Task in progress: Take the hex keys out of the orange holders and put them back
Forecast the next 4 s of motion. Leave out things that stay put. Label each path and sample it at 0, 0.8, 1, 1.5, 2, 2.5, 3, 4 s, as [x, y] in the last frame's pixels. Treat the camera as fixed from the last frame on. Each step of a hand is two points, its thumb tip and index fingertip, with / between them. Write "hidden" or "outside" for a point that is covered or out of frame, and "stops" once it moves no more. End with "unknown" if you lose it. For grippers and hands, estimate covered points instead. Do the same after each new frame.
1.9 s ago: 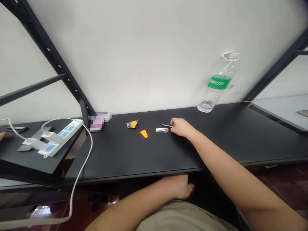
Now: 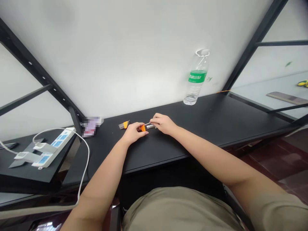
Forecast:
right hand: [153, 123]/[150, 124] [158, 124]/[156, 124] [159, 127]/[160, 126] [155, 123]/[151, 123] [153, 123]/[149, 125] [152, 123]/[148, 124] [153, 123]/[149, 125] [150, 127]/[145, 129]

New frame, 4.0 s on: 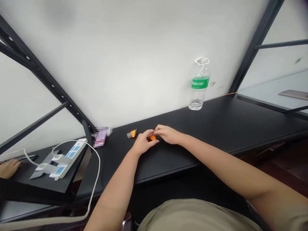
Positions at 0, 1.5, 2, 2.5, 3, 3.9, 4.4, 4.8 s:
orange hex key holder: [153, 137] [149, 136] [153, 136] [153, 134] [147, 132] [148, 134] [150, 135] [151, 135]
medium silver hex key: hidden [163, 143] [163, 143] [163, 143] [163, 143] [163, 141] [162, 133] [157, 132]
left hand: [157, 141]/[156, 133] [155, 141]/[154, 131] [157, 140]/[156, 132] [158, 139]/[155, 130] [151, 136]/[148, 128] [154, 139]/[150, 130] [155, 140]/[152, 132] [157, 141]/[153, 133]
right hand: [159, 135]/[154, 137] [160, 133]/[157, 135] [158, 135]/[155, 134] [157, 131]/[155, 132] [163, 139]/[160, 139] [169, 145]/[164, 143] [163, 134]/[157, 129] [158, 130]/[159, 126]

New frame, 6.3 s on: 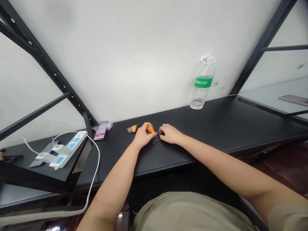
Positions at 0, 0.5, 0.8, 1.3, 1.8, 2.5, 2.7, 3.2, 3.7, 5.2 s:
thin silver hex key: [157, 138] [157, 138] [157, 138] [157, 138] [157, 138] [158, 128] [153, 127] stops
left hand: [156, 134]/[152, 126] [155, 136]/[153, 128] [153, 137]/[153, 130] [154, 137]/[154, 130] [154, 137]/[154, 130] [147, 128]/[149, 121] [145, 129]/[149, 121] [148, 128]/[152, 122] stops
right hand: [161, 136]/[161, 135] [167, 137]/[167, 136] [164, 137]/[164, 136] [161, 133]/[159, 135] [158, 135]/[157, 135] [163, 131]/[162, 130] [159, 129]/[158, 129] [159, 127]/[160, 128] [159, 126]/[159, 127] [155, 126]/[153, 127]

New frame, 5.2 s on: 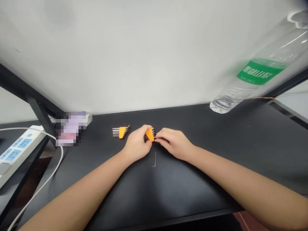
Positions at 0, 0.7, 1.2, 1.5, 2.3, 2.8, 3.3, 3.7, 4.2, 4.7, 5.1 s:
tiny silver hex key: [155, 160] [158, 147] [161, 138] [157, 137] [157, 137] [158, 136] [156, 139] [153, 137] hidden hidden hidden
left hand: [148, 141]/[154, 131] [147, 140]/[151, 130] [148, 138]/[151, 129] [148, 138]/[151, 129] [148, 139]/[151, 130] [146, 139]/[151, 129] [147, 141]/[153, 132] [146, 141]/[151, 130] [146, 140]/[150, 129] [148, 139]/[150, 127] [151, 147]/[155, 129]
right hand: [159, 140]/[155, 141] [165, 166]/[167, 168] [166, 139]/[162, 139] [163, 137]/[161, 137] [165, 138]/[164, 138] [164, 137]/[163, 137] [162, 139]/[158, 142] [161, 144]/[152, 136] [159, 150]/[151, 127] [159, 150]/[149, 137] [158, 148]/[151, 129]

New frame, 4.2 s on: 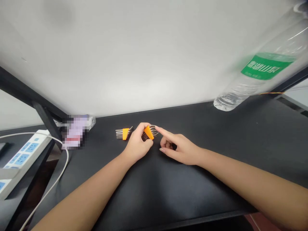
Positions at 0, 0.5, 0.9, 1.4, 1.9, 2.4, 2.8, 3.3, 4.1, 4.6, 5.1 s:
orange hex key holder: [149, 133] [149, 132] [156, 140] [164, 128] [167, 121] stops
orange hex key holder: [126, 133] [126, 133] [126, 133] [126, 133] [134, 138] [144, 141] [145, 142] [145, 144] [141, 142] [140, 144] [140, 141]
bunch of silver hex keys: [124, 133] [124, 133] [124, 133] [124, 133] [134, 138] [145, 141] [149, 141] [149, 143] [147, 139] [144, 144] [141, 142]
left hand: [150, 141]/[153, 130] [151, 140]/[153, 128] [155, 148]/[159, 130] [146, 144]/[154, 131] [141, 146]/[139, 135] [150, 149]/[147, 138] [153, 151]/[149, 140] [154, 154]/[148, 145] [148, 149]/[139, 144] [147, 151]/[143, 142] [146, 149]/[142, 139]
right hand: [164, 151]/[154, 128] [163, 151]/[152, 138] [163, 149]/[155, 130] [167, 134]/[161, 126] [155, 148]/[146, 138] [151, 144]/[146, 136] [150, 146]/[149, 137] [150, 149]/[148, 140] [150, 142]/[149, 133] [152, 143]/[145, 139] [148, 167]/[142, 139]

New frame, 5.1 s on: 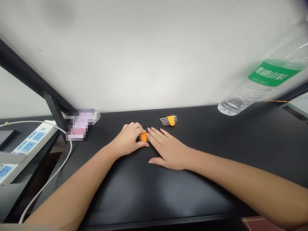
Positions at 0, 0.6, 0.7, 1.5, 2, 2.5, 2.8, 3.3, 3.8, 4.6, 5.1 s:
orange hex key holder: [143, 137] [140, 134] [140, 134] [139, 130] [138, 130] [141, 134] [140, 134] [144, 139] [150, 137] [140, 130] [139, 132]
bunch of silver hex keys: [145, 137] [145, 134] [146, 134] [152, 134] stops
large silver hex key: hidden hidden hidden [153, 128] [153, 127] [153, 129] [151, 131] [152, 134] [153, 135] [141, 124] [140, 125]
long silver hex key: hidden hidden hidden [152, 131] [152, 131] [152, 131] hidden hidden hidden [160, 128] [159, 130]
left hand: [149, 145]/[145, 136] [144, 140]/[142, 133] [142, 140]/[141, 133] [141, 136]/[142, 129] [141, 136]/[142, 129] [145, 141]/[145, 131] [145, 141]/[145, 131] [148, 146]/[149, 131] [150, 142]/[150, 129] [143, 136]/[142, 126] [144, 137]/[143, 127]
right hand: [150, 162]/[146, 136] [151, 160]/[146, 137] [152, 159]/[147, 138] [162, 130]/[160, 131] [162, 128]/[162, 129] [163, 130]/[159, 133] [162, 133]/[156, 134] [162, 131]/[154, 128] [159, 136]/[153, 137] [168, 134]/[168, 135] [168, 134]/[168, 133]

